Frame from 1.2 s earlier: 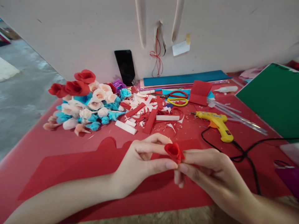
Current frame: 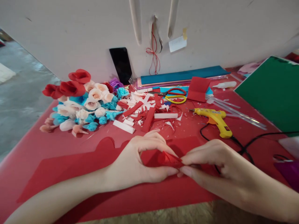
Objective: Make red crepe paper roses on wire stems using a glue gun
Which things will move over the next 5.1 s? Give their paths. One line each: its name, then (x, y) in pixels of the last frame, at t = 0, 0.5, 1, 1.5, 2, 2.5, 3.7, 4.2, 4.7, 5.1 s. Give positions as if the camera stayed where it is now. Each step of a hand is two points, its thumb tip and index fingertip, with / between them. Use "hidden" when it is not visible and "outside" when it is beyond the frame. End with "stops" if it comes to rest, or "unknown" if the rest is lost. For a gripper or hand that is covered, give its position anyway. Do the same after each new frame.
red crepe paper rose on a wire stem: (168, 159) (169, 161) (163, 149) (148, 126) (141, 124) (140, 131) (127, 105) (127, 108) (126, 111) (125, 113)
left hand: (177, 172)/(179, 162) (178, 171)/(179, 162) (167, 155)/(170, 151) (152, 131)/(151, 128) (148, 127)/(144, 124) (148, 134)/(143, 129) (132, 106)/(129, 103) unknown
right hand: (189, 173)/(187, 177) (189, 174)/(182, 168) (195, 159)/(192, 162) (207, 116)/(212, 125) (192, 127)/(188, 115) (176, 133)/(176, 130) (211, 99)/(206, 101) (188, 108)/(192, 112) (184, 114)/(183, 113) (186, 114)/(183, 104)

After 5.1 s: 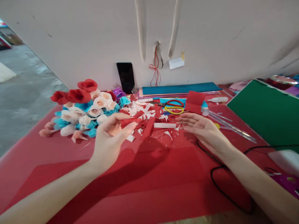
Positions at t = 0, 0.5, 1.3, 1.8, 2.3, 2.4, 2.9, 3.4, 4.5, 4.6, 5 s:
red crepe paper rose on a wire stem: (131, 123) (143, 131) (156, 153) (157, 162) (157, 162) (157, 162) (198, 121) (207, 130) (210, 147) (209, 148) (202, 147)
left hand: (134, 123)/(132, 121) (146, 133)/(143, 131) (159, 156)/(157, 155) (162, 166)/(163, 163) (163, 161)/(164, 161) (164, 162)/(164, 160) (154, 146)/(158, 147) (181, 146)/(178, 137) (174, 142)/(173, 140) (172, 141)/(171, 139) (158, 122)/(159, 131)
right hand: (183, 126)/(181, 116) (191, 127)/(194, 107) (175, 156)/(172, 145) (170, 163)/(165, 160) (172, 164)/(166, 163) (171, 163)/(166, 162) (199, 127)/(194, 134) (205, 137)/(202, 148) (202, 154)/(198, 162) (200, 157)/(197, 162) (201, 159)/(195, 161)

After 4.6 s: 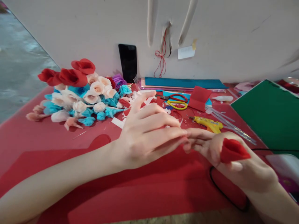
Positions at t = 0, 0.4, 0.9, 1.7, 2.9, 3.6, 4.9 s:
red crepe paper rose on a wire stem: (233, 151) (225, 149) (226, 143) (220, 140) (247, 134) (217, 131) (201, 118)
left hand: (183, 137)/(183, 136) (169, 115)/(169, 125) (186, 135)/(184, 131) (175, 122)/(169, 131) (179, 135)/(179, 135) (174, 116)/(176, 119) (171, 128)/(173, 117)
right hand: (221, 160)/(213, 164) (222, 162)/(213, 163) (224, 159)/(216, 156) (219, 151)/(211, 154) (243, 148)/(233, 154) (216, 141)/(213, 149) (205, 123)/(203, 134)

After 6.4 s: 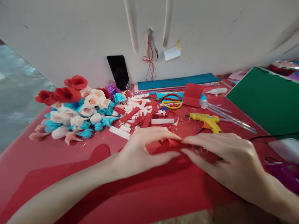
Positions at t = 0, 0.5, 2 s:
red crepe paper rose on a wire stem: (171, 143) (171, 145) (154, 146)
left hand: (177, 153)/(182, 141) (176, 150)/(181, 145) (158, 149)/(155, 148)
right hand: (186, 147)/(183, 145) (185, 148)/(184, 149) (212, 126)/(212, 123)

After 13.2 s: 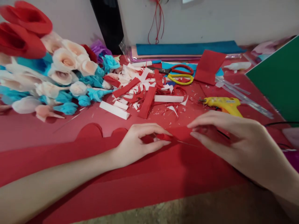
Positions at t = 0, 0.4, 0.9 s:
red crepe paper rose on a wire stem: (164, 138) (166, 141) (167, 144)
left hand: (169, 142)/(171, 139) (169, 145)/(173, 142) (170, 151)/(173, 146)
right hand: (196, 131)/(193, 129) (176, 139)/(174, 141) (177, 146)/(175, 146)

